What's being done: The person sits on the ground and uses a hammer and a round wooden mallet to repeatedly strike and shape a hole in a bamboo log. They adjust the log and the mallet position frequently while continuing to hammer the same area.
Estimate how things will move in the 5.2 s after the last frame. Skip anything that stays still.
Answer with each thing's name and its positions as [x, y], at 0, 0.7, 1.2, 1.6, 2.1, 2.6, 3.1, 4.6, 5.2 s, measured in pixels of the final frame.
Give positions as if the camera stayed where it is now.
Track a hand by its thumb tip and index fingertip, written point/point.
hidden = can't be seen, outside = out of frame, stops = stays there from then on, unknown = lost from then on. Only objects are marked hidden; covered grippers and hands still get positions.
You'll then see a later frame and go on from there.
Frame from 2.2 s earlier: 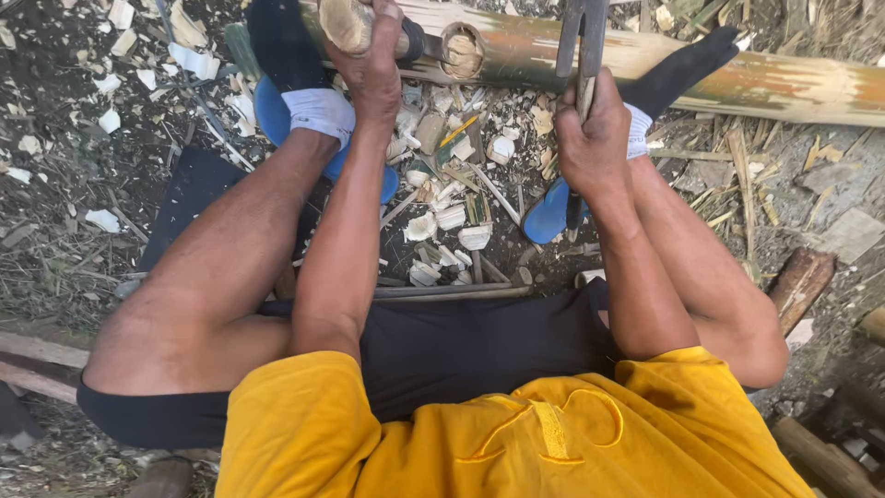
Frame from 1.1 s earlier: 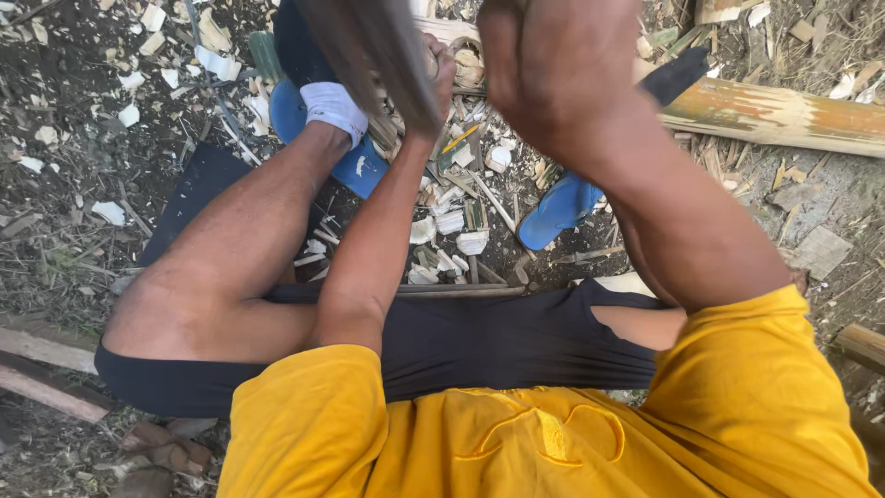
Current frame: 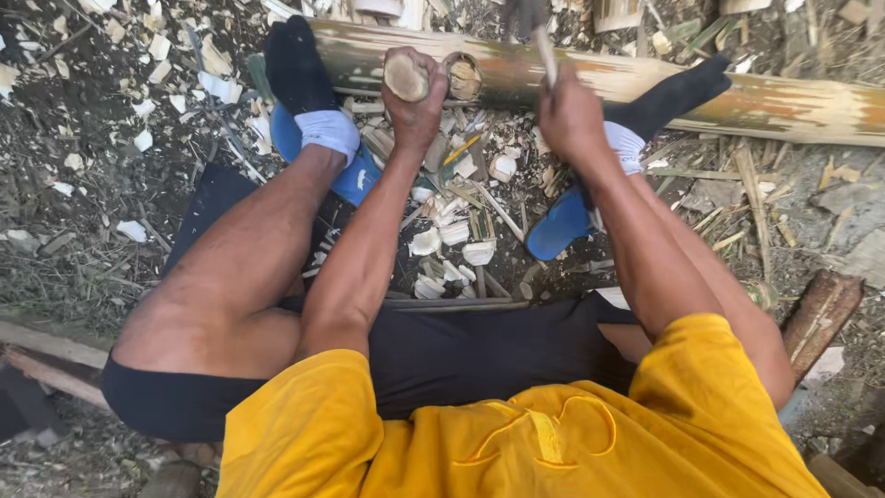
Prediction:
claw hammer: [549, 66] [550, 72] [654, 109] [520, 141] [515, 147] [578, 161] [623, 161] [522, 202] [493, 169]
chisel with round wooden handle: [412, 76] [398, 43] [454, 110] [470, 112] [461, 118] [458, 69] [486, 106] [490, 134] [426, 110]
left hand: [441, 72]/[424, 66] [432, 24]/[413, 13] [485, 106]/[469, 88] [499, 114]/[498, 86] [505, 119]/[497, 75] [476, 77]/[473, 43] [512, 110]/[508, 90] [503, 158]/[519, 151] [460, 103]/[449, 91]
right hand: [544, 91]/[556, 77] [539, 52]/[544, 43] [625, 101]/[638, 96] [521, 172]/[539, 155] [522, 164]/[538, 153] [571, 174]/[573, 182] [606, 192]/[602, 181] [517, 191]/[525, 192] [474, 89]/[469, 62]

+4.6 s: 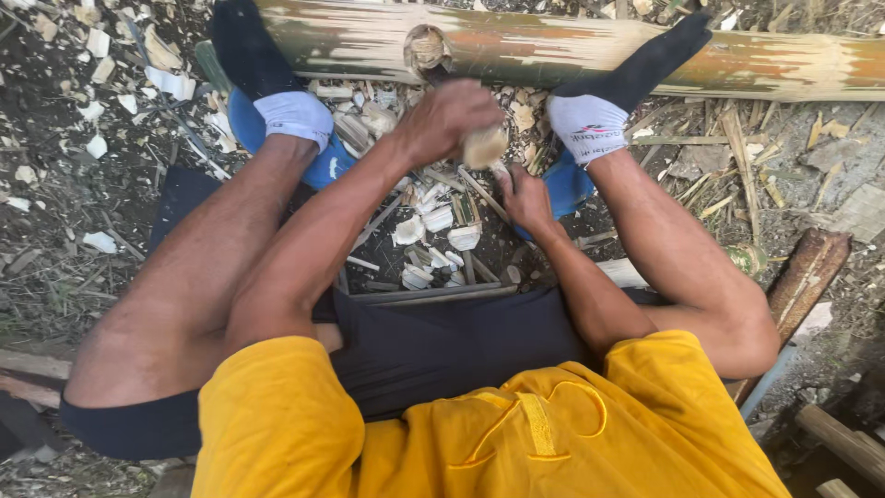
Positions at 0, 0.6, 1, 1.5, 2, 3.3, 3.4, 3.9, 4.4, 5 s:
claw hammer: [506, 183] [473, 151] [473, 151] [473, 151] [473, 151] [517, 135] [543, 93] [497, 19] [487, 44] [490, 45]
chisel with round wooden handle: [463, 113] [389, 93] [289, 44] [346, 56] [349, 64] [434, 8] [432, 6] [426, 39] [421, 53] [418, 44]
left hand: [479, 138]/[493, 129] [423, 83]/[410, 71] [311, 13]/outside [364, 31]/[349, 27] [371, 45]/[351, 35] [462, 6]/outside [461, 5]/outside [445, 26]/outside [452, 46]/[425, 12] [450, 68]/[433, 42]
right hand: [499, 171]/[508, 172] [443, 68]/[435, 40] [438, 71]/[450, 39] [432, 79]/[446, 73] [470, 4]/outside [510, 142]/[516, 130] [528, 103]/[539, 81] [511, 47]/[518, 21] [512, 55]/[512, 27] [513, 90]/[517, 61]

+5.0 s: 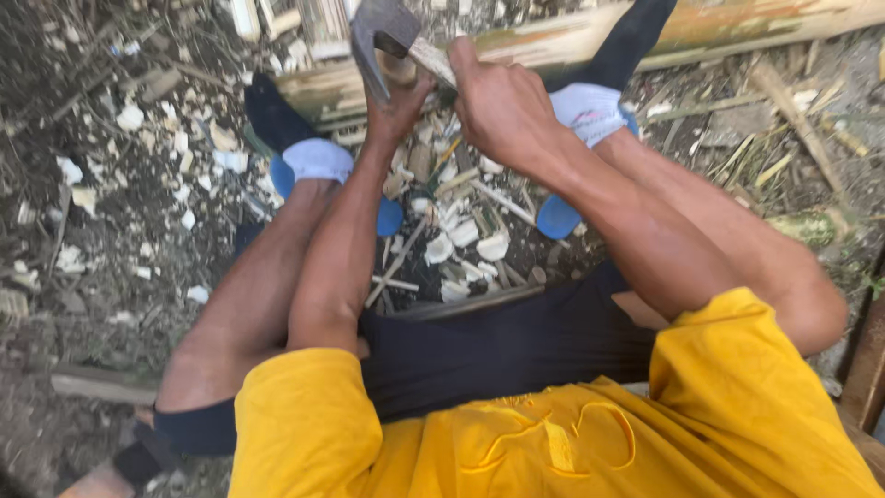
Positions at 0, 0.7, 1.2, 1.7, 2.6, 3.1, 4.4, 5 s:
claw hammer: [434, 62] [485, 97] [528, 81] [468, 46] [485, 31] [491, 69] [537, 146] [513, 194]
chisel with round wooden handle: [400, 72] [421, 27] [375, 49] [370, 55] [398, 83] [367, 39] [373, 60] [449, 147]
left hand: [434, 87]/[415, 67] [455, 34]/outside [406, 41]/[392, 33] [419, 60]/[396, 43] [436, 86]/[416, 61] [389, 21]/[369, 15] [409, 51]/[403, 45] [472, 160]/[474, 143]
right hand: [472, 98]/[468, 70] [498, 133]/[500, 109] [520, 94]/[524, 83] [493, 71]/[500, 31] [496, 74]/[499, 35] [521, 114]/[525, 77] [536, 168]/[548, 146] [515, 204]/[520, 196]

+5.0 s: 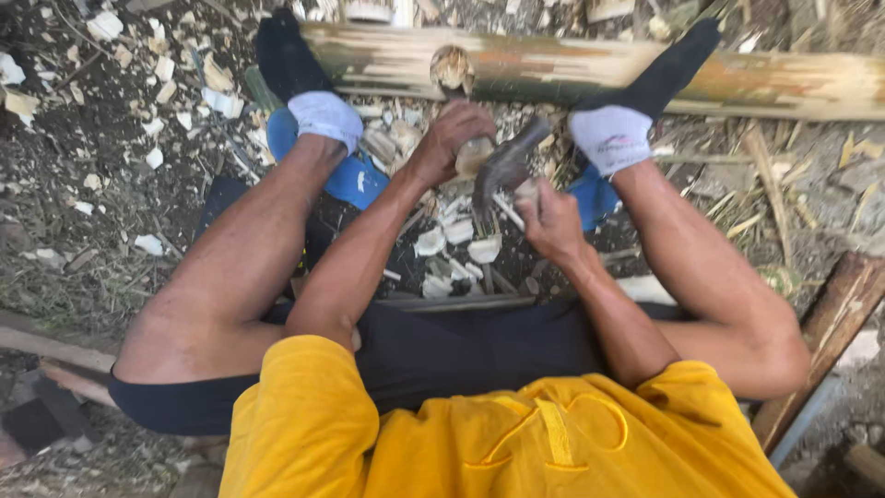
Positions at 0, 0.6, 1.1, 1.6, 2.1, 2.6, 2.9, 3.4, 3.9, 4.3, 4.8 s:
claw hammer: [524, 190] [524, 197] [536, 235] [508, 212] [518, 240] [542, 224] [554, 213] [563, 220] [512, 147] [557, 190] [513, 133]
chisel with round wooden handle: [466, 133] [416, 24] [445, 147] [408, 36] [465, 136] [474, 119] [475, 119] [475, 112] [456, 87] [470, 85] [477, 71]
left hand: [485, 150]/[493, 133] [457, 19]/[442, 9] [454, 172]/[472, 176] [420, 22]/[389, 5] [481, 166]/[508, 177] [489, 153]/[513, 136] [480, 156]/[511, 137] [488, 145]/[508, 116] [498, 134]/[493, 93] [501, 119]/[493, 84] [498, 102]/[495, 74]
right hand: [523, 200]/[527, 193] [518, 200]/[529, 204] [517, 239]/[530, 226] [495, 225]/[514, 207] [504, 256]/[523, 234] [531, 236]/[534, 211] [544, 224]/[545, 202] [543, 214]/[544, 211] [521, 158]/[525, 162] [537, 170]/[540, 170] [512, 155]/[519, 160]

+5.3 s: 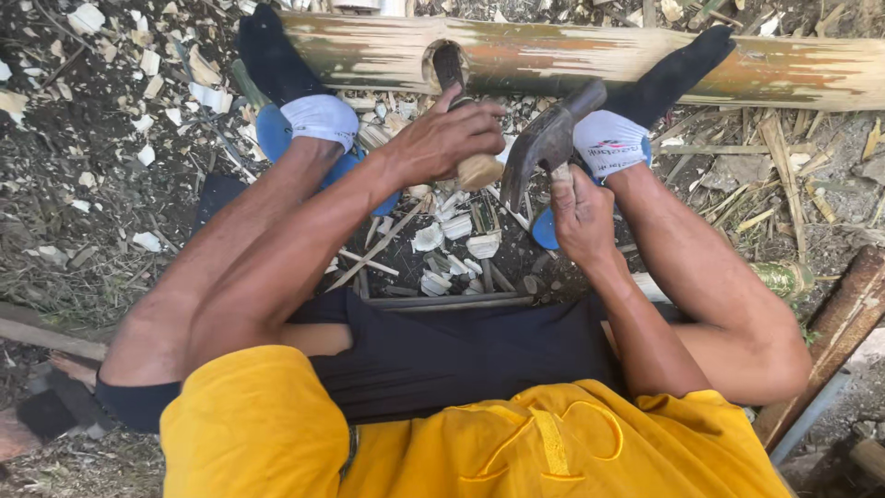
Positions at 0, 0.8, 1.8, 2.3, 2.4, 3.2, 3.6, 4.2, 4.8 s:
claw hammer: [560, 172] [536, 205] [496, 181] [501, 118] [474, 99] [626, 31] [502, 27] [522, 27] [524, 87]
chisel with round wooden handle: [465, 122] [450, 123] [438, 84] [445, 50] [415, 54] [442, 4] [451, 9] [462, 17] [456, 52]
left hand: [459, 149]/[498, 144] [441, 137]/[481, 142] [447, 107]/[461, 68] [457, 89]/[465, 29] [460, 85]/[463, 21] [456, 41]/outside [458, 50]/outside [481, 35]/outside [476, 70]/[470, 29]
right hand: [554, 177]/[555, 194] [530, 217]/[542, 219] [480, 149]/[500, 142] [488, 116]/[496, 105] [476, 93]/[482, 92] [564, 36]/[560, 56] [526, 35]/[525, 42] [523, 56]/[526, 70] [533, 104]/[534, 125]

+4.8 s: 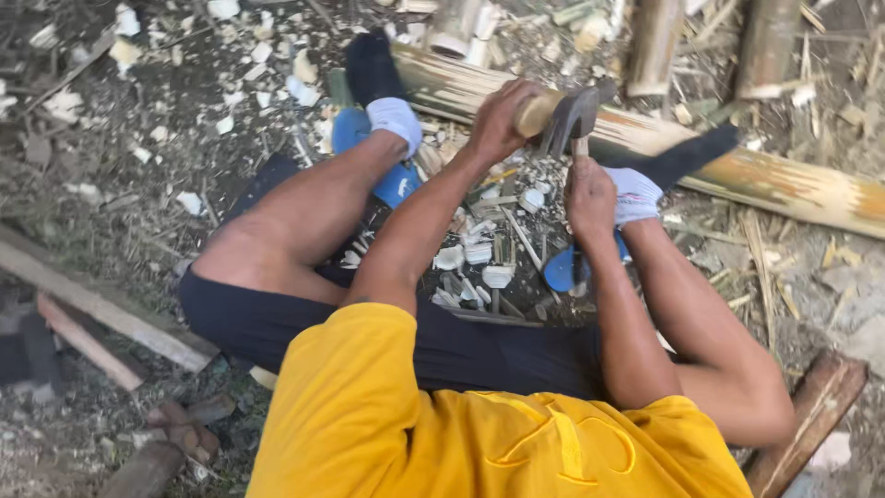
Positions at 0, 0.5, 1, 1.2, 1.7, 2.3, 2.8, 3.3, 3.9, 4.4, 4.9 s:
claw hammer: [581, 149] [642, 188] [628, 212] [629, 219] [607, 244] [563, 251] [563, 228] [550, 268] [562, 214] [546, 269] [569, 240]
chisel with round wooden handle: [528, 113] [551, 155] [518, 70] [561, 112] [525, 178] [541, 165] [552, 146] [536, 166] [535, 153] [535, 169] [538, 163]
left hand: [539, 131]/[545, 99] [563, 180]/[582, 163] [547, 43]/[528, 49] [550, 134]/[568, 102] [505, 197]/[532, 204] [506, 189]/[547, 192] [523, 191]/[558, 181] [510, 178]/[550, 178] [525, 170]/[526, 174] [513, 194]/[544, 198] [517, 187]/[560, 183]
right hand: [587, 162]/[580, 182] [650, 192]/[624, 212] [636, 217]/[611, 235] [631, 224]/[609, 244] [605, 243]/[608, 260] [552, 260]/[581, 260] [550, 237]/[579, 244] [551, 274]/[573, 260] [544, 239]/[565, 238] [536, 275]/[565, 273] [550, 255]/[583, 263]

